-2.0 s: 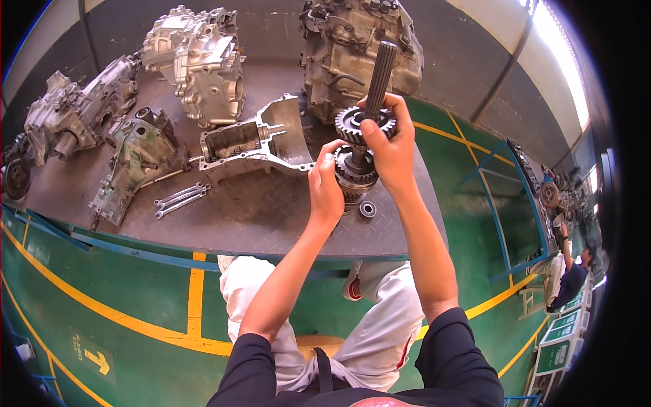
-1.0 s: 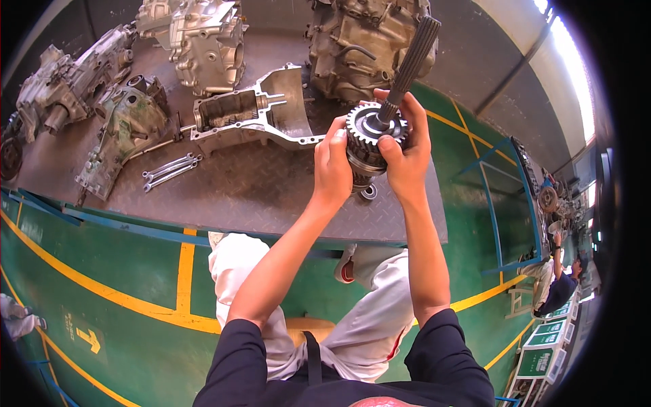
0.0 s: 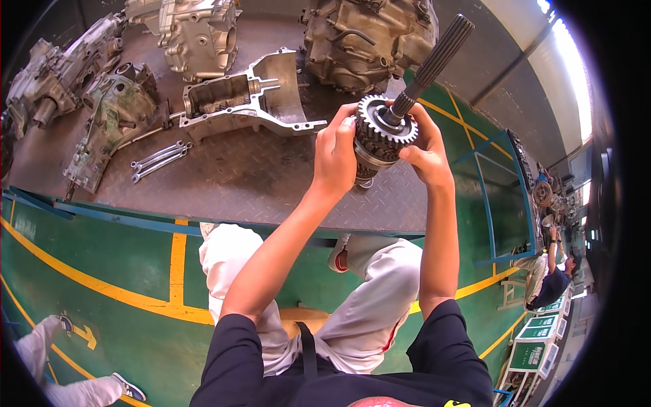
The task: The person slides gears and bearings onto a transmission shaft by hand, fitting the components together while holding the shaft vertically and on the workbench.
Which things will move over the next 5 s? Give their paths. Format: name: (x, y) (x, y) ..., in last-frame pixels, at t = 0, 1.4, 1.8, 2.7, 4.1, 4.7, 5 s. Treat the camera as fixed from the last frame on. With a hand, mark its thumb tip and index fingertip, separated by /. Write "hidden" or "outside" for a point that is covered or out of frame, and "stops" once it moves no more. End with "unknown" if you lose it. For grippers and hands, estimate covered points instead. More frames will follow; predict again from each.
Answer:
splined transmission shaft with gears: (378, 144) (371, 148) (337, 146) (360, 146) (371, 138) stops
toothed steel gear: (387, 122) (377, 127) (342, 119) (366, 125) (383, 123) stops
small ball bearing: (365, 182) (365, 182) (365, 182) (416, 91) (404, 60) (385, 116) (394, 113)
left hand: (347, 118)/(363, 111) (338, 118)/(359, 114) (295, 120)/(312, 114) (329, 122)/(349, 118) (347, 114)/(357, 109) stops
right hand: (398, 153)/(398, 100) (410, 242)/(419, 180) (356, 184)/(364, 164) (403, 103)/(404, 84) (410, 78)/(404, 61) (391, 120)/(387, 97) (404, 125)/(401, 100)

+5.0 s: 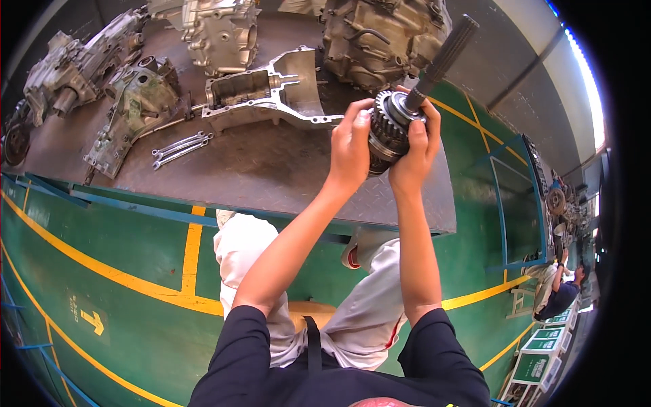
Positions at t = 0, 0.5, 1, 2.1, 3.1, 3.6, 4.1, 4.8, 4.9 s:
splined transmission shaft with gears: (389, 134) (384, 135) (400, 131) (388, 184) (353, 171) (354, 168) (355, 176) (359, 202) (357, 205)
toothed steel gear: (396, 116) (395, 117) (415, 115) (414, 180) (381, 170) (382, 169) (385, 181) (388, 205) (388, 208)
small ball bearing: (406, 107) (407, 109) (426, 107) (424, 179) (391, 169) (391, 171) (392, 183) (396, 207) (396, 210)
left hand: (360, 110)/(372, 107) (343, 107)/(363, 115) (361, 190)/(365, 170) (350, 195)/(342, 187) (321, 185)/(321, 161) (317, 181)/(321, 153) (322, 185)/(340, 154) (324, 204)/(355, 169) (324, 209)/(352, 174)
right hand: (416, 119)/(414, 96) (414, 123)/(415, 101) (493, 65)/(463, 50) (458, 163)/(451, 170) (407, 170)/(415, 167) (390, 182)/(400, 165) (389, 196)/(403, 183) (400, 217)/(402, 204) (400, 220)/(402, 207)

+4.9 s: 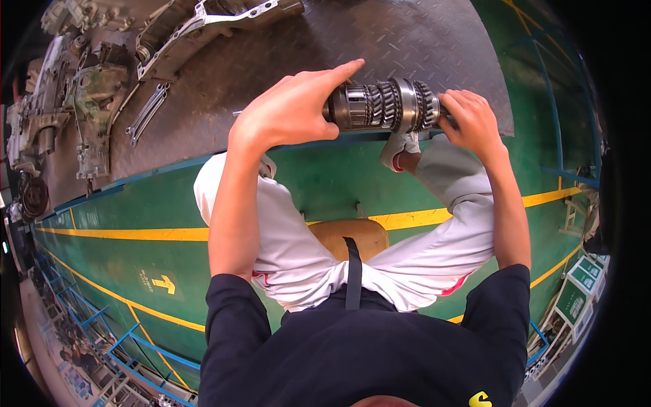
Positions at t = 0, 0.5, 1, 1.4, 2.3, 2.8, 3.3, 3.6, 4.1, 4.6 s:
splined transmission shaft with gears: (376, 106) (373, 75) (372, 66) (371, 63) (381, 59) (372, 37) (377, 52) (357, 78) (356, 66) (351, 66)
toothed steel gear: (422, 105) (417, 76) (412, 68) (413, 68) (422, 64) (415, 38) (416, 50) (404, 72) (401, 63) (395, 61)
small ball bearing: (433, 107) (429, 78) (424, 70) (425, 71) (433, 65) (426, 40) (428, 49) (416, 71) (418, 63) (406, 60)
left hand: (325, 123)/(356, 64) (334, 86)/(333, 51) (324, 91)/(333, 41) (318, 75)/(345, 38) (338, 88)/(343, 38) (305, 55)/(298, 40) (316, 73)/(299, 66) (287, 102)/(274, 96) (284, 86)/(276, 81) (287, 86)/(285, 83)
right hand: (443, 117)/(442, 100) (439, 89)/(434, 68) (447, 75)/(458, 70) (448, 84)/(452, 78) (456, 74)/(458, 67) (450, 52)/(454, 41) (449, 53)/(460, 53) (433, 78)/(440, 74) (429, 71)/(429, 57) (419, 68)/(409, 51)

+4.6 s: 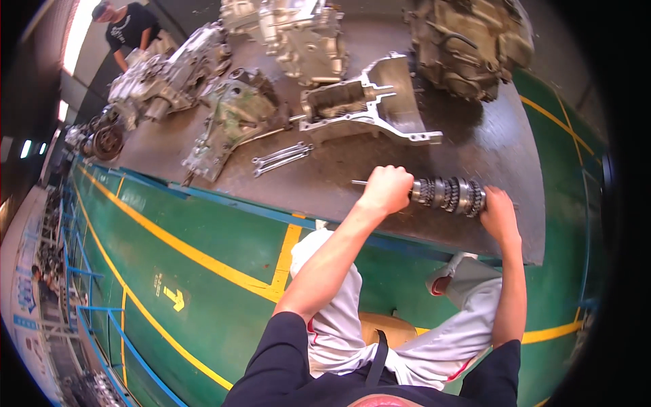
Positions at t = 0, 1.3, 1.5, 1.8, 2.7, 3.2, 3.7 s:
splined transmission shaft with gears: (446, 194) (445, 199) (446, 184) (446, 185) (449, 174) stops
toothed steel gear: (475, 198) (475, 206) (474, 190) (473, 192) (475, 179) stops
small ball bearing: (482, 199) hidden hidden hidden hidden (481, 182) (482, 184)
left hand: (399, 193)/(398, 190) (396, 193)/(397, 188) (399, 175)/(399, 171) (397, 181)/(397, 177) (409, 179)/(404, 171) (406, 189)/(401, 178) (398, 187)/(402, 169)
right hand: (489, 207)/(486, 192) (486, 212)/(484, 205) (486, 194)/(482, 186) (484, 195)/(482, 188) (486, 184)/(480, 169) (490, 193)/(489, 162) (499, 194)/(497, 181)

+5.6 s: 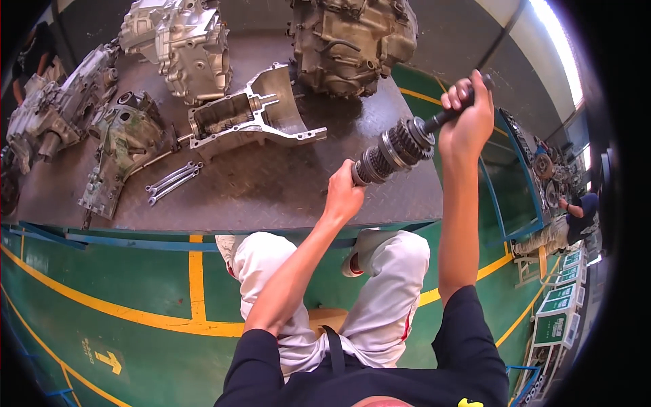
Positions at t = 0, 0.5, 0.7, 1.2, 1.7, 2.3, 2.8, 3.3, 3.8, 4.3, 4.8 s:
splined transmission shaft with gears: (395, 149) (358, 124) (348, 121) (338, 136) (338, 144) (321, 131) (246, 159) (234, 178) (287, 124) (293, 151) (286, 151)
toothed steel gear: (412, 137) (368, 101) (355, 99) (342, 111) (332, 119) (315, 106) (215, 145) (201, 203) (259, 191) (279, 196) (271, 189)
small ball bearing: (422, 130) (374, 92) (360, 88) (347, 100) (336, 111) (314, 96) (206, 141) (191, 210) hidden hidden hidden
left hand: (358, 181)/(355, 173) (350, 163)/(344, 159) (343, 165)/(337, 155) (334, 184)/(319, 147) (363, 29)/outside (329, 55)/(348, 33) (154, 119)/(158, 111) (170, 216)/(164, 223) (269, 202)/(272, 200) (310, 192)/(302, 181) (301, 180)/(291, 175)
right hand: (476, 74)/(473, 85) (385, 57)/(381, 46) (363, 63)/(363, 45) (352, 93)/(356, 70) (335, 99)/(341, 74) (299, 187)/(305, 163) (285, 187)/(283, 178) (319, 147)/(312, 136) (343, 35)/(258, 44) (350, 46)/(337, 47) (328, 74)/(334, 68)

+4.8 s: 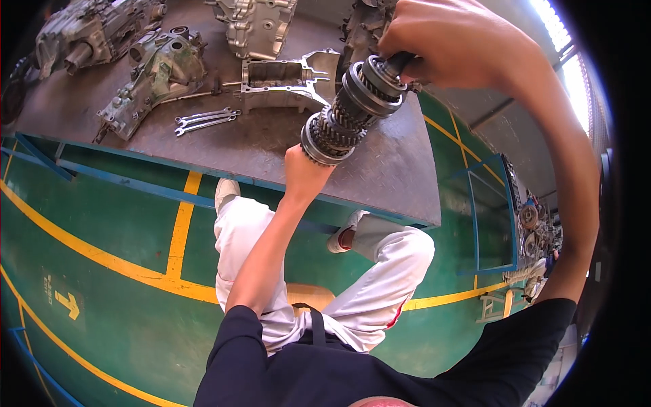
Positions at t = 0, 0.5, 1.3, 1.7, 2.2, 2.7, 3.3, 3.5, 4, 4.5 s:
splined transmission shaft with gears: (349, 114) (341, 126) (380, 141) (366, 155) (365, 153) (353, 114) (335, 107) (337, 114) (347, 110) (347, 125)
toothed steel gear: (324, 142) (293, 133) (368, 95) (335, 131) (325, 159) (317, 143) (308, 140) (302, 144) (311, 143) (310, 155)
left hand: (337, 149)/(329, 143) (281, 138)/(278, 132) (373, 62)/(388, 66) (292, 124)/(312, 106) (306, 165)/(310, 151) (320, 153)/(316, 146) (329, 143)/(327, 138) (323, 146)/(316, 142) (321, 146)/(314, 142) (333, 158)/(326, 152)
right hand: (428, 64)/(428, 63) (410, 126)/(407, 112) (371, 193)/(369, 185) (421, 180)/(411, 171) (423, 162)/(429, 138) (427, 82)/(412, 58) (378, 77)/(353, 35) (386, 71)/(334, 38) (386, 103)/(428, 41) (401, 117)/(334, 62)

